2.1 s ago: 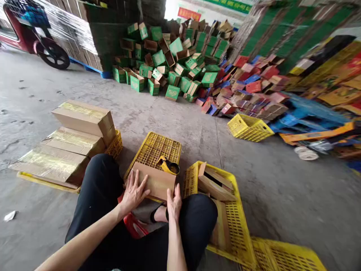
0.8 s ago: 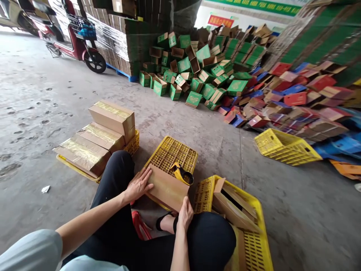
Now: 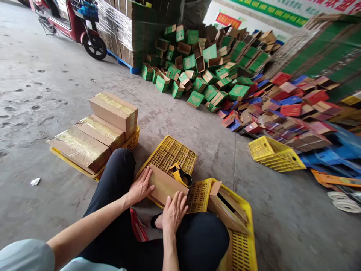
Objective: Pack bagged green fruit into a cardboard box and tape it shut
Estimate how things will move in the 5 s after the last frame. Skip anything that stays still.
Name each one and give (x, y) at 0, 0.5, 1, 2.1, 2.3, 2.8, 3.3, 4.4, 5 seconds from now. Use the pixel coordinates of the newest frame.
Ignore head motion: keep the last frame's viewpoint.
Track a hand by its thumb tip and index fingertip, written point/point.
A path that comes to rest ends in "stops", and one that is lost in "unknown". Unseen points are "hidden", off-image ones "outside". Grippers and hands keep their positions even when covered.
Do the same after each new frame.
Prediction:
small taped brown cardboard box: (165, 188) (166, 190) (164, 191) (168, 192) (166, 191) (165, 186) (162, 187) (159, 191) (174, 197)
left hand: (154, 185)/(152, 170) (151, 179)/(152, 171) (151, 182)/(149, 169) (163, 197)/(167, 182) (166, 208)/(168, 182) (160, 193)/(160, 171) unknown
right hand: (169, 197)/(176, 190) (149, 187)/(150, 176) unknown

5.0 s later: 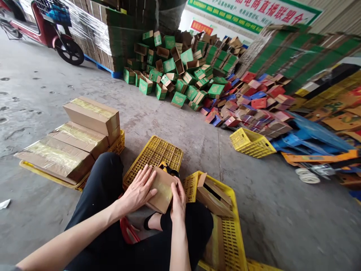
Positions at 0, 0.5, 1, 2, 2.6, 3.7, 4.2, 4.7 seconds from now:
left hand: (157, 192)/(158, 171) (168, 218)/(175, 187) (164, 219)/(171, 192) (147, 204)/(157, 195) (158, 207)/(160, 179) (171, 227)/(172, 194) (156, 201)/(158, 178) (164, 226)/(167, 195)
right hand: (174, 183)/(174, 177) (174, 188)/(177, 179) (171, 196)/(176, 186) (171, 195)/(174, 183) (171, 197)/(174, 185) stops

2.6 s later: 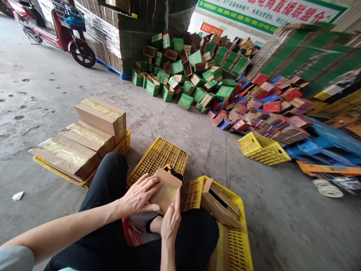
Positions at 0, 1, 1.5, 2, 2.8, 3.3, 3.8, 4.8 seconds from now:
left hand: (160, 211)/(164, 183) (174, 234)/(175, 198) (158, 205)/(161, 181) (166, 232)/(171, 199) (156, 208)/(162, 181) (155, 206)/(162, 187) (155, 204)/(161, 184) (147, 200)/(153, 184)
right hand: (174, 201)/(177, 189) (172, 202)/(178, 189) (174, 201)/(177, 188) (172, 202)/(177, 190) (160, 207)/(173, 190) (159, 205)/(164, 190) (157, 202)/(160, 187) (152, 191)/(152, 176)

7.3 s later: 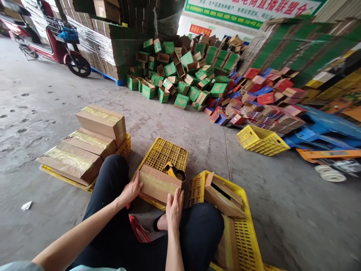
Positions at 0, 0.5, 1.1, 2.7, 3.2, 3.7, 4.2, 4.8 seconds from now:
right hand: (170, 194)/(178, 188) (161, 194)/(166, 186) (163, 195)/(167, 186) (143, 188)/(145, 178) (169, 193)/(177, 185) (174, 192)/(179, 188) (176, 197)/(178, 195) (177, 196)/(177, 194)

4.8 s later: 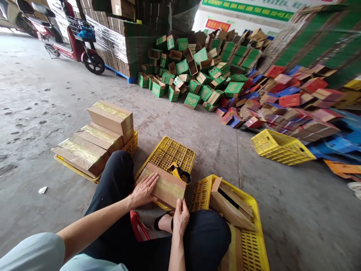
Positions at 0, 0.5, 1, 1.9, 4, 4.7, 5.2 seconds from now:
left hand: (157, 199)/(159, 177) (149, 183)/(144, 166) (147, 185)/(145, 166) unknown
right hand: (180, 199)/(181, 197) (178, 200)/(184, 194) (156, 192)/(161, 184) (146, 178)/(145, 167) (183, 194)/(180, 191) (170, 196)/(178, 189) (155, 187)/(159, 177)

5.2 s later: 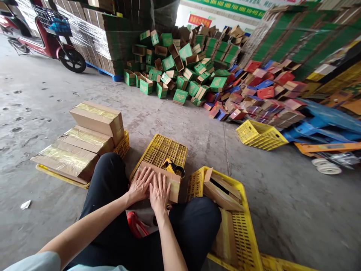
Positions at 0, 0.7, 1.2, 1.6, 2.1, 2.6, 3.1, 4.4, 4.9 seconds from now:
small taped brown cardboard box: (157, 184) (158, 183) (156, 185) (164, 187) (162, 175) (157, 174) stops
left hand: (150, 189)/(154, 173) (150, 186)/(150, 171) (142, 173)/(140, 166) (148, 173)/(149, 170) (150, 168)/(153, 162) (153, 174)/(149, 157) (154, 173)/(153, 160) (160, 166)/(153, 151) (152, 156)/(156, 157)
right hand: (151, 184)/(154, 174) (175, 185)/(179, 181) (174, 187)/(175, 186) (176, 191)/(186, 182) (160, 172)/(163, 160) (166, 180)/(166, 169) (166, 179)/(170, 172) (171, 164)/(171, 159) (166, 168)/(169, 158)

